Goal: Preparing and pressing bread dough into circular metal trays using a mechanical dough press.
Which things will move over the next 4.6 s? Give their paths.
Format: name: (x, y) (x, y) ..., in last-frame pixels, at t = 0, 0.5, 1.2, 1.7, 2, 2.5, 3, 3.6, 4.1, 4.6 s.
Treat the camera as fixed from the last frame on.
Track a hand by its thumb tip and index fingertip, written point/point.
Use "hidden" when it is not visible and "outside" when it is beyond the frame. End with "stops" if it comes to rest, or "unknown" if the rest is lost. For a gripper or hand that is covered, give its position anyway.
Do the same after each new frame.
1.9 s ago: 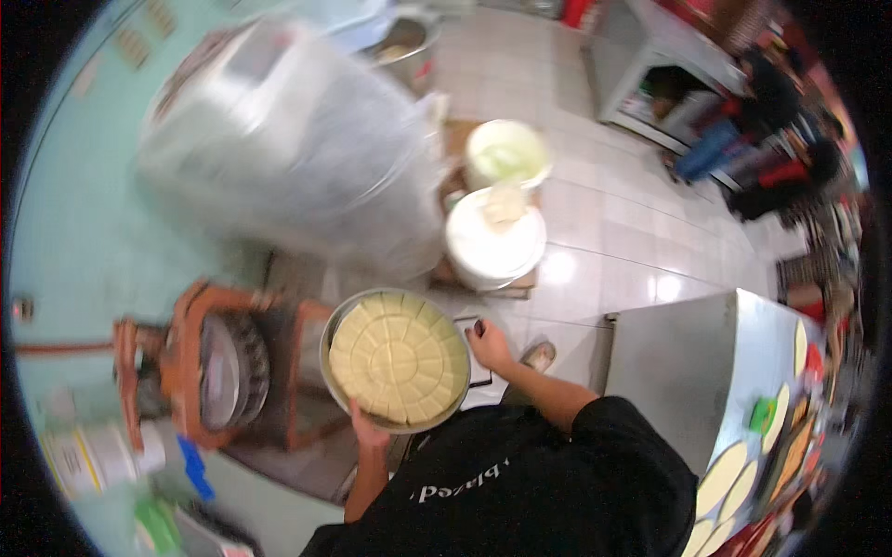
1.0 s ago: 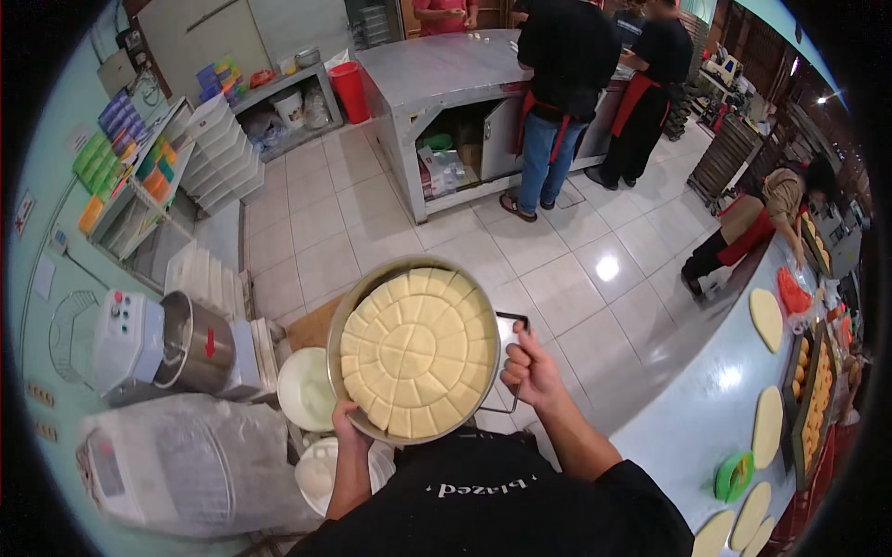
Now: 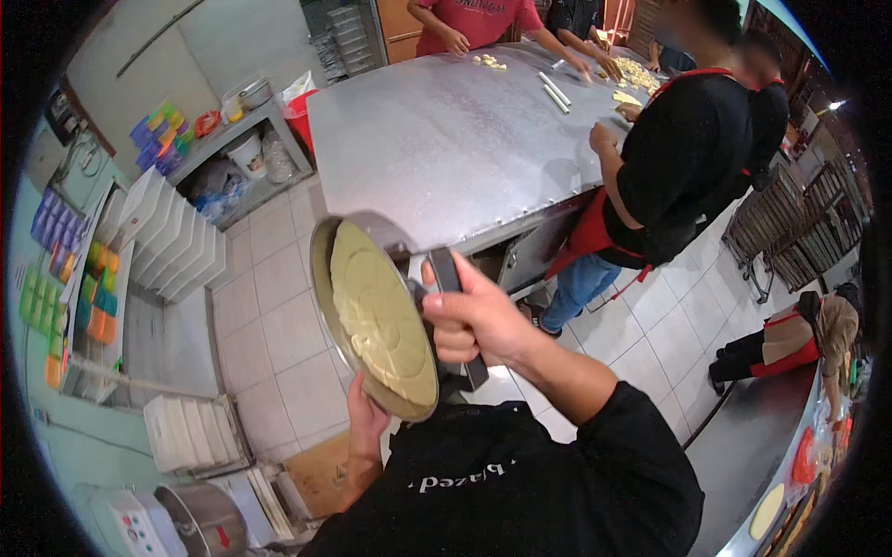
round metal tray with black handle: (379, 317) (457, 54) (501, 80) (497, 78) (493, 72) (497, 38) (438, 27) (485, 229) outside outside
round dough cut into segments: (381, 317) hidden hidden hidden hidden (512, 105) stops
left hand: (357, 372)/(376, 355) (362, 154)/(369, 152) (474, 100)/(487, 102) (459, 100)/(472, 102) (458, 92)/(471, 93) (444, 101)/(444, 108) (410, 143)/(420, 143) (427, 248)/(450, 258) (572, 554)/outside outside
right hand: (428, 301)/(432, 282) (445, 65)/(452, 63) (461, 84)/(464, 83) (455, 81)/(458, 79) (452, 70)/(457, 70) (498, 46)/(503, 50) (459, 37)/(460, 42) (533, 278)/(543, 270) outside outside

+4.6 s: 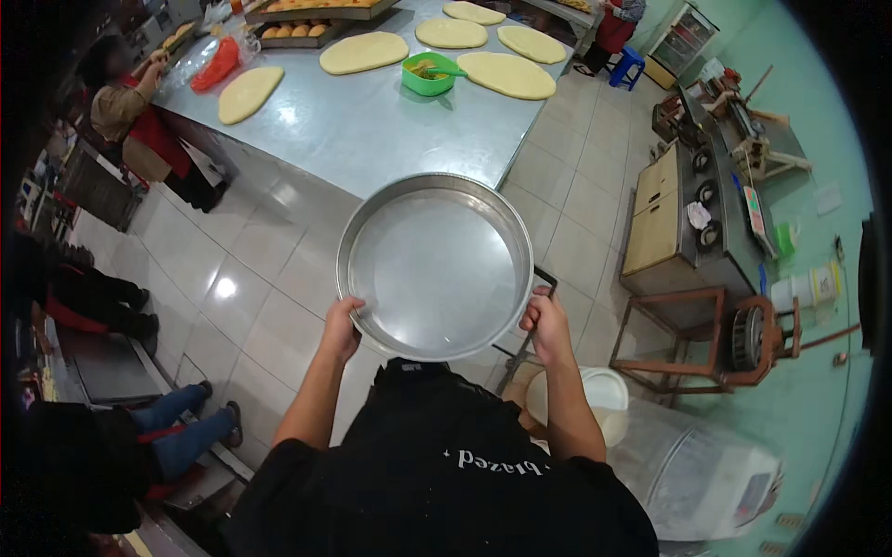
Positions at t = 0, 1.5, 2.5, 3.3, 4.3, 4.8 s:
round metal tray with black handle: (435, 266) (433, 188) (447, 177) (445, 180) (428, 187) (456, 148)
flat round dough sheet: (506, 74) (506, 74) (506, 74) (506, 74) (506, 74) (523, 80)
green-handled pastry brush: (440, 71) (442, 58) (405, 137) (460, 112) (477, 46) (492, 36)
left hand: (361, 302)/(370, 298) (459, 230)/(441, 244) (461, 223)/(412, 229) (453, 223)/(407, 229) (417, 195)/(400, 207) (529, 40)/(529, 34)
right hand: (537, 300)/(536, 292) (437, 49)/(436, 53) (397, 144)/(405, 143) (454, 115)/(460, 118) (497, 48)/(491, 53) (534, 54)/(535, 54)

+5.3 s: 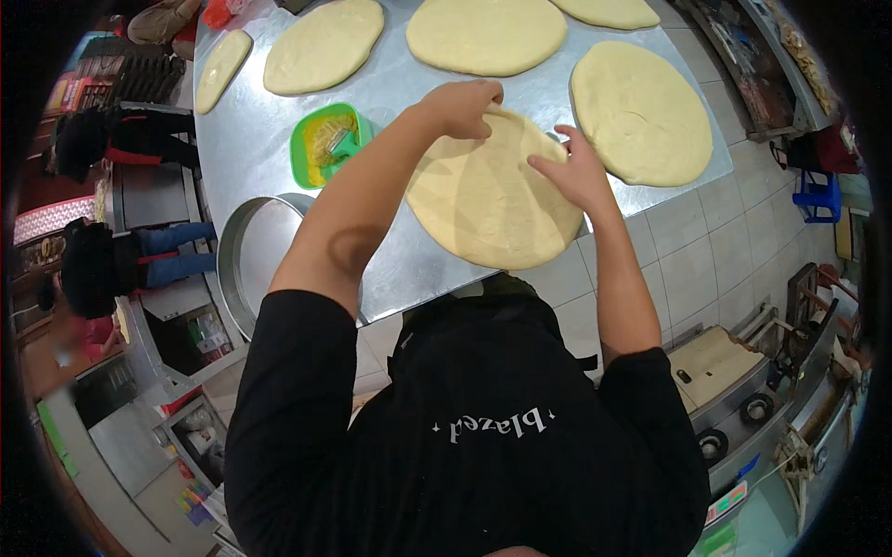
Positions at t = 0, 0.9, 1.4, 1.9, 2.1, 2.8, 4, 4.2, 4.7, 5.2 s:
flat round dough sheet: (495, 189) (478, 207) (502, 226) (225, 308) (181, 339) (309, 285) (307, 277) (310, 274) (303, 268) (305, 275)
left hand: (482, 122)/(490, 108) (462, 143)/(476, 132) (426, 197)/(426, 178) (171, 372)/(173, 344) (155, 394)/(153, 383) (247, 274)/(241, 261) (275, 260)/(248, 235) (271, 260)/(249, 230) (260, 260)/(240, 233) (265, 277)/(235, 259)
right hand: (534, 159)/(547, 141) (530, 189)/(523, 174) (568, 265)/(562, 236) (200, 425)/(147, 312) (165, 359)/(145, 321) (266, 244)/(270, 222) (252, 259)/(250, 227) (262, 256)/(258, 222) (266, 255)/(260, 219) (261, 265)/(255, 230)

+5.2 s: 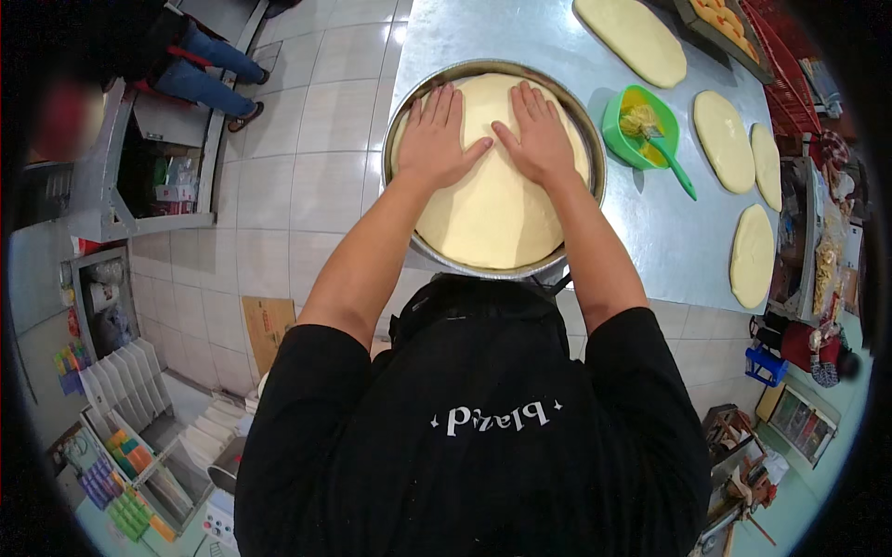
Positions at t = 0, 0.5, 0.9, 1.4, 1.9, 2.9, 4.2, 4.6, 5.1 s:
round metal tray with black handle: (495, 168) (495, 168) (496, 165) (502, 166) (500, 165) (575, 303) (470, 554) (488, 553) (495, 555)
flat round dough sheet: (492, 174) (497, 171) (493, 163) (496, 165) (495, 169) (570, 289) (471, 556) (490, 554) hidden
left hand: (489, 141)/(454, 90) (485, 137)/(454, 90) (482, 123)/(439, 87) (575, 230)/(587, 193) (539, 149)/(512, 102) (516, 341)/(496, 319) (501, 546)/(499, 543) (516, 548)/(515, 544) outside
right hand: (497, 126)/(519, 89) (525, 128)/(547, 98) (561, 109)/(558, 101) (603, 159)/(606, 135) (602, 164)/(607, 143) (631, 316)/(636, 330) (451, 551)/(450, 547) (473, 550)/(472, 547) outside/(489, 553)

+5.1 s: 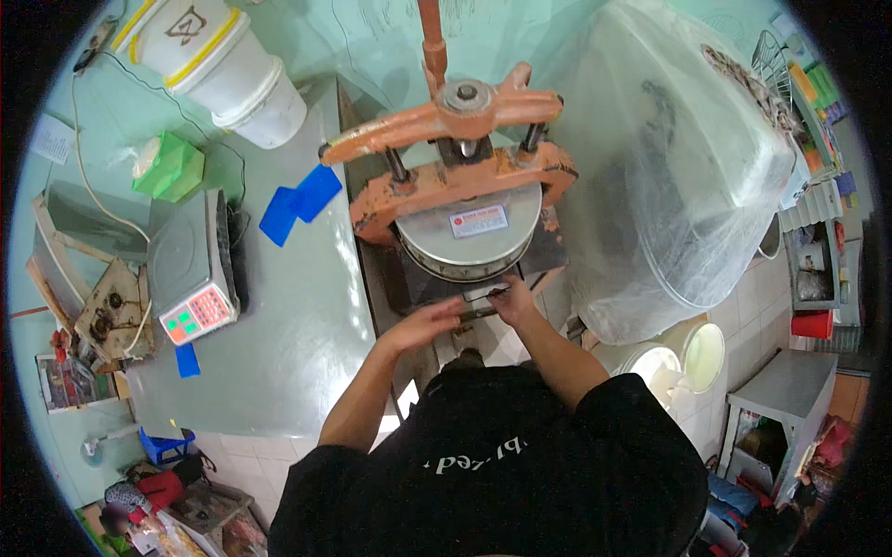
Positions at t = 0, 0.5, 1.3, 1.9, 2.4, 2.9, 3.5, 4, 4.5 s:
long orange press lever: (432, 39) (426, 4) (515, 137) (518, 358) (527, 350) (520, 358) (508, 368) (546, 355) (596, 366)
left hand: (453, 321)/(457, 296) outside (585, 247)/(582, 236) (551, 469)/(538, 435) (548, 463)/(538, 444) (544, 471)/(537, 448) (539, 472)/(532, 451) (542, 484)/(541, 465) (310, 157)/(299, 158)
right hand: (504, 279)/(495, 279) (536, 307)/(531, 306) (572, 399)/(566, 392) (516, 531)/(512, 515) (511, 512)/(513, 502) (507, 514)/(510, 501) (500, 513)/(503, 498) (514, 516)/(542, 512) outside

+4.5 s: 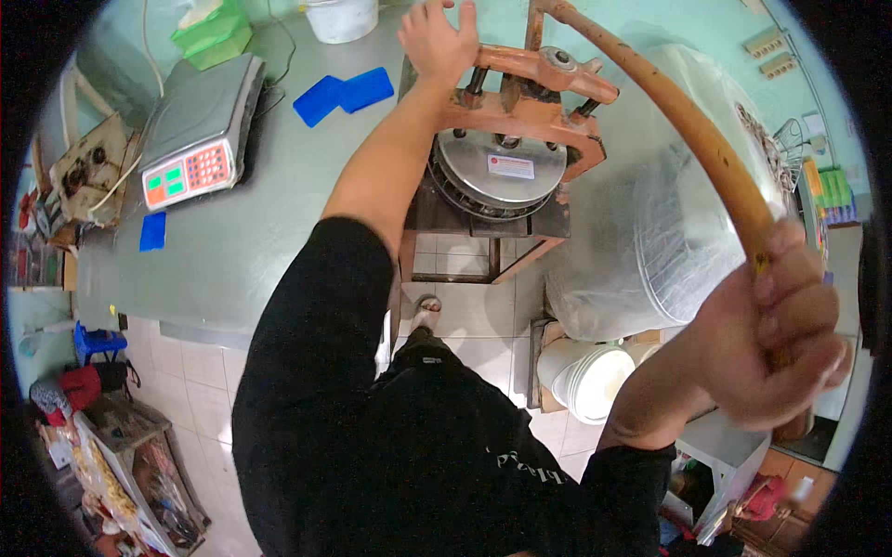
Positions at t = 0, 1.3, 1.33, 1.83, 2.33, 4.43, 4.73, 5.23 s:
round metal tray with black handle: (492, 198) (492, 198) (492, 198) (492, 198) (492, 198) (492, 198) (492, 198) (508, 254)
long orange press lever: (704, 146) (538, 266) (535, 260) (540, 269) (533, 240) hidden hidden hidden
orange press crossbar handle: (532, 65) hidden hidden hidden hidden (526, 42) stops
left hand: (470, 4)/(449, 5) (547, 311)/(533, 305) (543, 311)/(530, 305) (548, 314)/(539, 307) (536, 318)/(526, 317) (434, 134)/(427, 122) (420, 229)/(420, 221) (463, 217)/(482, 229)
right hand: (827, 347)/(787, 356) (499, 363)/(510, 340) (494, 359)/(506, 337) (501, 363)/(511, 340) (491, 352)/(504, 333) outside (548, 219)/(532, 222) (572, 308)/(560, 314)

